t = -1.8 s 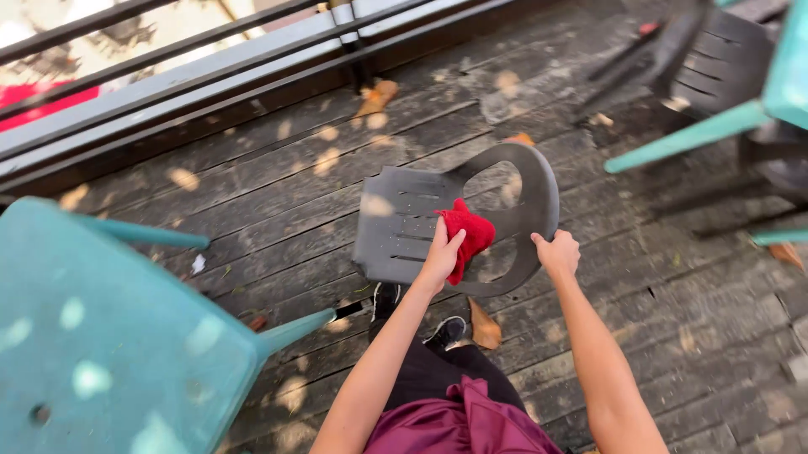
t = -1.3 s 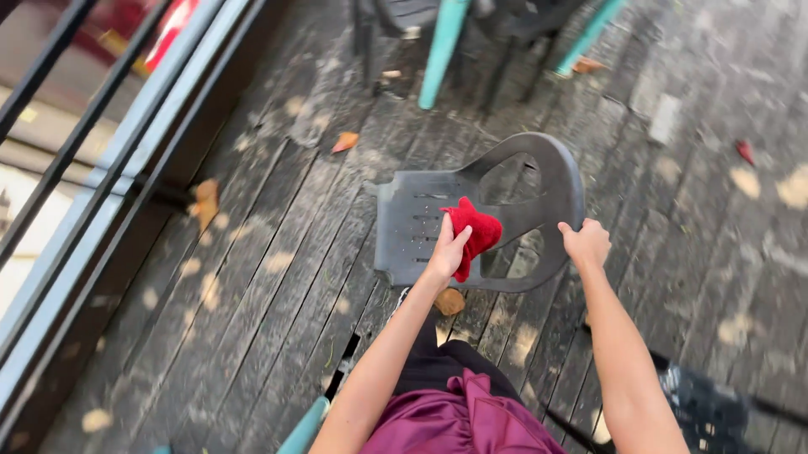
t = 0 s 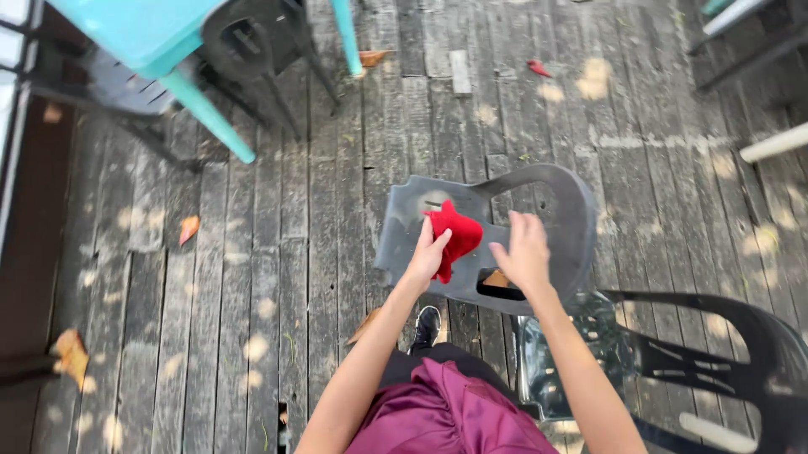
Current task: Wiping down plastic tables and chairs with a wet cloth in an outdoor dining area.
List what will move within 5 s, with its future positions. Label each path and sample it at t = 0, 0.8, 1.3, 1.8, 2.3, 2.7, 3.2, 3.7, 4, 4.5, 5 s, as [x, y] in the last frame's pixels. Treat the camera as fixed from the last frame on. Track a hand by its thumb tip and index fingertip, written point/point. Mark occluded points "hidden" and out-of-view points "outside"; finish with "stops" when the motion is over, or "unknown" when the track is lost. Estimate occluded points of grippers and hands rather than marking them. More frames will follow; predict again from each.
red cloth: [456, 235] outside outside outside outside outside outside outside outside outside outside
left hand: [449, 229]/[435, 208] outside outside outside outside outside outside outside outside outside outside
right hand: [495, 244]/[512, 214] outside outside outside outside outside outside outside outside outside outside

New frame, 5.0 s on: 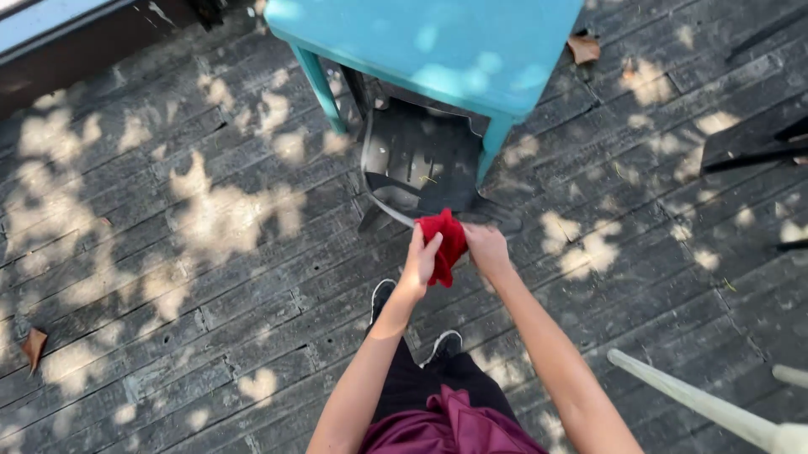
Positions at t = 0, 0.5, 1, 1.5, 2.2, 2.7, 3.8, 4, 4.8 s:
red cloth: [444, 242] [516, 258] [524, 253] [675, 260] outside outside outside outside [524, 248]
gray plastic chair: [423, 166] [452, 211] [457, 211] [543, 232] [636, 234] [750, 227] [605, 44] stops
left hand: [441, 232]/[435, 216] [517, 244]/[497, 223] [529, 236]/[510, 213] [677, 239]/[659, 214] outside/[805, 188] outside outside outside [527, 245]/[490, 245]
right hand: [468, 239]/[457, 226] [554, 216]/[555, 213] [527, 237]/[538, 242] [665, 246]/[671, 248] outside outside outside outside [530, 231]/[519, 215]

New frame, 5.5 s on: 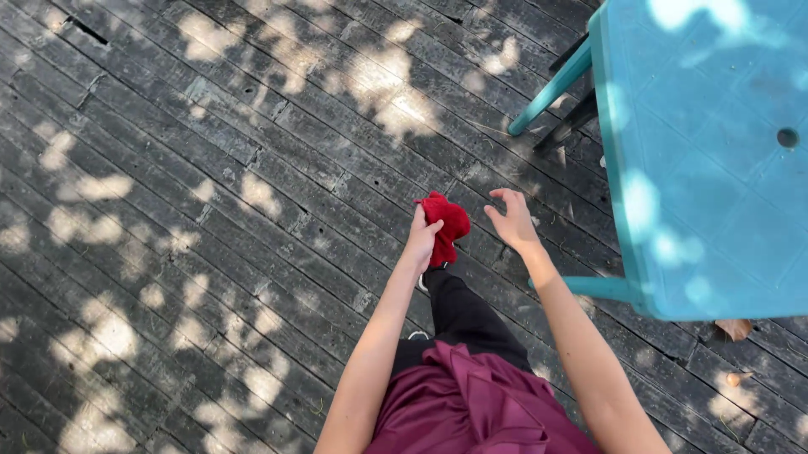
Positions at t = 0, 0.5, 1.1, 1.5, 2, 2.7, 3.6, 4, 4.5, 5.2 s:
red cloth: [444, 224] [485, 139] [584, 166] [604, 179] [583, 205] [559, 229] [494, 275] [455, 309] [419, 312] [369, 320]
teal plastic table: [739, 145] [756, 156] [768, 168] [746, 179] [706, 186] [694, 191] [626, 239] [583, 270] [544, 274] [493, 285]
left hand: [443, 219]/[422, 196] [484, 136]/[476, 112] [586, 162]/[586, 147] [610, 174]/[607, 164] [589, 197]/[593, 190] [571, 221]/[569, 208] [497, 280]/[506, 265] [461, 310]/[474, 295] [416, 318]/[431, 307] [352, 330]/[370, 320]
right hand: [485, 208]/[492, 195] [652, 226]/[621, 237] [656, 206]/[609, 218] [646, 214]/[605, 217] [621, 242]/[587, 247] [595, 245]/[572, 242] [515, 290]/[492, 279] [479, 324]/[460, 307] [438, 329]/[427, 312] [377, 342]/[375, 327]

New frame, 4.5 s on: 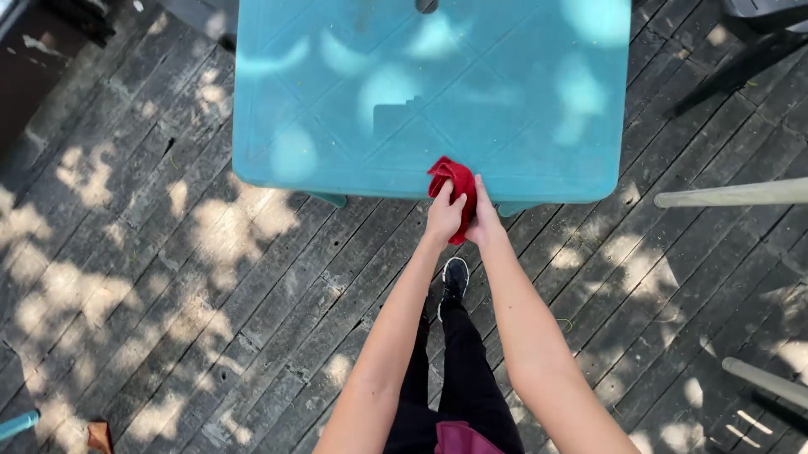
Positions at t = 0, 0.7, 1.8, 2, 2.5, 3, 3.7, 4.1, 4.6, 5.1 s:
red cloth: [456, 189] [461, 246] [507, 333] [505, 392] [288, 383] [39, 360] outside outside outside outside
teal plastic table: [429, 57] [437, 113] [432, 94] stops
left hand: [462, 193]/[452, 177] [470, 266]/[461, 246] [517, 362]/[526, 328] [497, 392]/[509, 359] [270, 389]/[254, 347] [28, 360]/[16, 331] outside outside outside outside
right hand: [476, 167]/[458, 183] [485, 237]/[469, 242] [492, 314]/[519, 268] [486, 382]/[513, 308] [256, 363]/[285, 305] outside/[26, 291] outside outside outside outside

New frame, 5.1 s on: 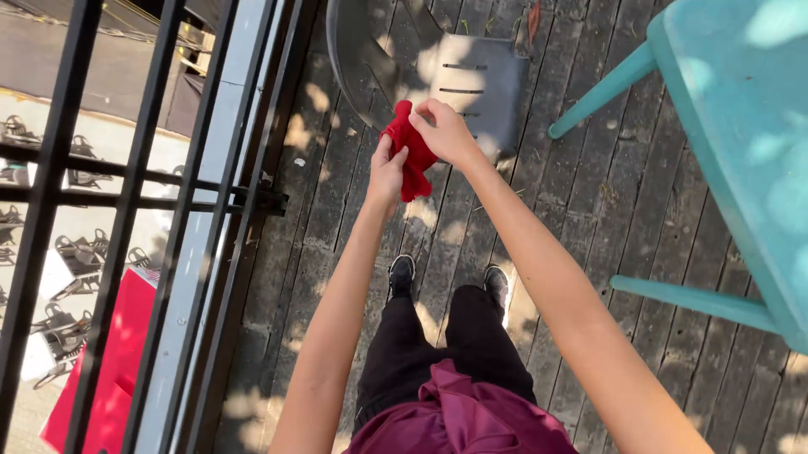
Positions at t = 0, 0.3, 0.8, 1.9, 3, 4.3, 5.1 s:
red cloth: [410, 149] [366, 133] [329, 118] [449, 338] [496, 387] [606, 356] [513, 112]
gray plastic chair: [448, 78] [448, 78] [452, 92] [460, 202] [483, 237] [450, 221] [428, 172]
left hand: [405, 147]/[395, 125] [359, 127]/[348, 109] [323, 119]/[322, 103] [461, 309]/[456, 317] [492, 359]/[485, 360] [585, 344]/[580, 344] [510, 110]/[501, 106]
right hand: [411, 118]/[415, 114] [365, 90]/[372, 84] [347, 88]/[352, 65] [480, 320]/[481, 302] [520, 355]/[536, 357] [562, 240]/[575, 227] [524, 111]/[525, 81]

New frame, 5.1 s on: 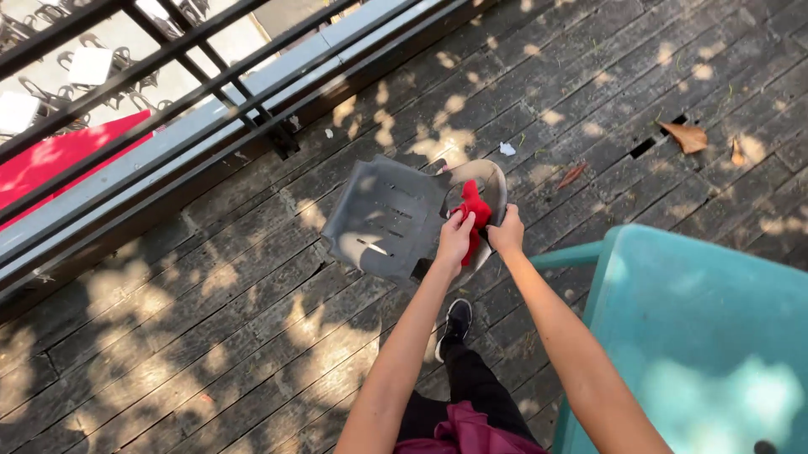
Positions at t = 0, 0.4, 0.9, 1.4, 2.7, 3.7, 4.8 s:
red cloth: [473, 217] [483, 148] [536, 69] outside outside outside outside
gray plastic chair: [410, 221] [423, 183] [478, 125] [601, 29] outside outside hidden
left hand: [471, 213]/[470, 207] [492, 150]/[484, 144] [548, 61]/[533, 66] outside outside outside outside
right hand: [489, 225]/[506, 206] [496, 160]/[507, 149] [546, 80]/[544, 75] outside outside outside outside

